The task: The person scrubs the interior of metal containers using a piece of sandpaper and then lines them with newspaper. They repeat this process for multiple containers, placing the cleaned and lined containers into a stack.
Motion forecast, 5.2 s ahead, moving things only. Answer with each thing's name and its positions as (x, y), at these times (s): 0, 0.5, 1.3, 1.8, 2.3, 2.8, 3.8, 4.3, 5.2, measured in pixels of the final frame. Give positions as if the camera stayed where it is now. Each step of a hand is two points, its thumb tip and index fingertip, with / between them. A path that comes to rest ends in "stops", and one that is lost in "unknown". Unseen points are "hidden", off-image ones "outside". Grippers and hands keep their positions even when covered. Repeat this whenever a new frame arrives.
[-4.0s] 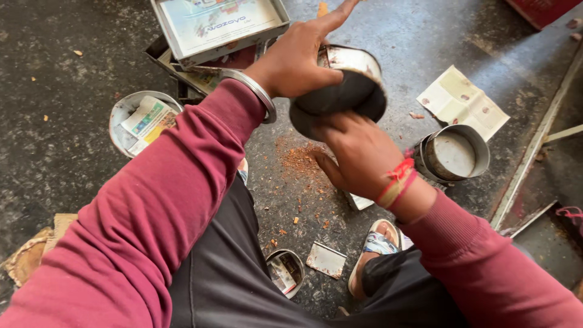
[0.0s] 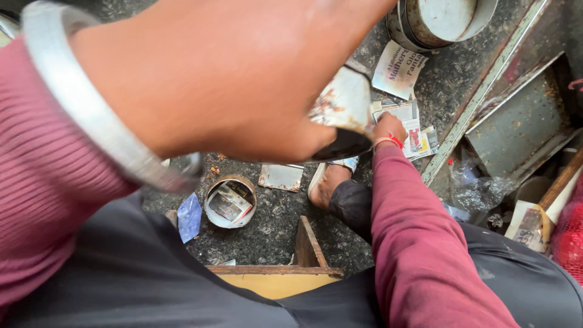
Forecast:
rusty round metal tin: (341, 114) (314, 131) (245, 94) (266, 59) (254, 76) (290, 79) (262, 78) (261, 81) (247, 116)
newspaper piece with large headline lettering: (399, 69) (399, 69) (399, 69) (399, 69) (399, 69) (399, 69) (400, 73) (390, 72) (380, 79)
newspaper sheet with red and purple print: (403, 123) (411, 126) (421, 131) outside (442, 140) (372, 169) stops
left hand: (350, 107)/(346, 23) (334, 141)/outside (237, 23)/outside outside outside (282, 51)/outside (241, 70)/outside (249, 76)/outside (243, 79)/outside
right hand: (371, 124)/(379, 120) (395, 120)/(397, 114) (455, 48)/(446, 42) (506, 33)/(534, 6) (452, 117)/(458, 106) (376, 108)/(385, 102) (371, 106)/(388, 83) (374, 101)/(381, 93) (386, 88)/(400, 67)

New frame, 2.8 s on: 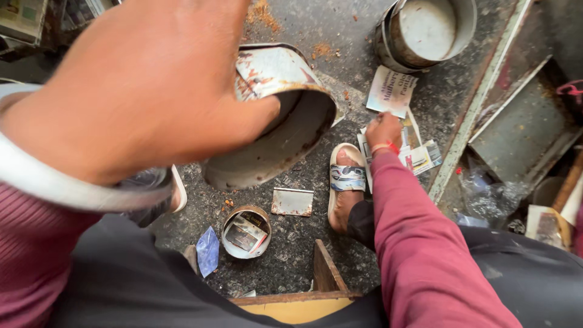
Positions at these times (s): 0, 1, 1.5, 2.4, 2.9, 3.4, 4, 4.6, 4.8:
rusty round metal tin: (273, 117) (249, 118) (248, 120) (239, 152) (295, 112) (284, 145) (288, 134) (289, 168) (293, 166)
newspaper piece with large headline lettering: (392, 91) (389, 89) (381, 89) (371, 94) hidden hidden hidden outside (244, 319)
left hand: (263, 94)/(236, 17) (230, 113)/(210, 20) (238, 117)/outside (233, 121)/outside (250, 46)/outside (215, 53)/outside (250, 43)/outside (304, 108)/outside (306, 108)/outside
right hand: (371, 121)/(380, 115) (367, 120)/(380, 96) (369, 114)/(375, 106) (379, 101)/(390, 80) outside (290, 205)/(239, 157) (271, 235)/(251, 167) (291, 205)/(264, 189) (303, 209)/(271, 196)

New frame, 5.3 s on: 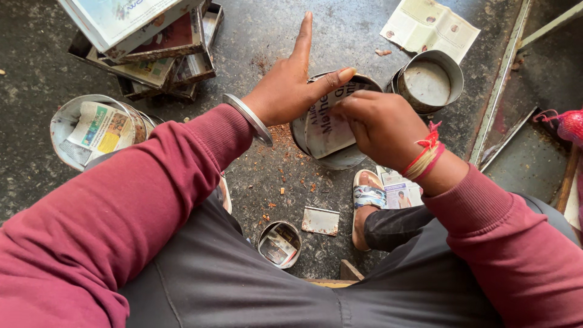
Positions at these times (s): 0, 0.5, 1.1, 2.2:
rusty round metal tin: (335, 121) (337, 117) (343, 110) (340, 110)
left hand: (345, 80)/(301, 14) (346, 79)/(303, 10) (340, 66)/(299, 18) (341, 73)/(300, 8)
right hand: (346, 125)/(329, 121) (348, 136)/(325, 130) (336, 132)/(320, 110) (325, 129)/(330, 91)

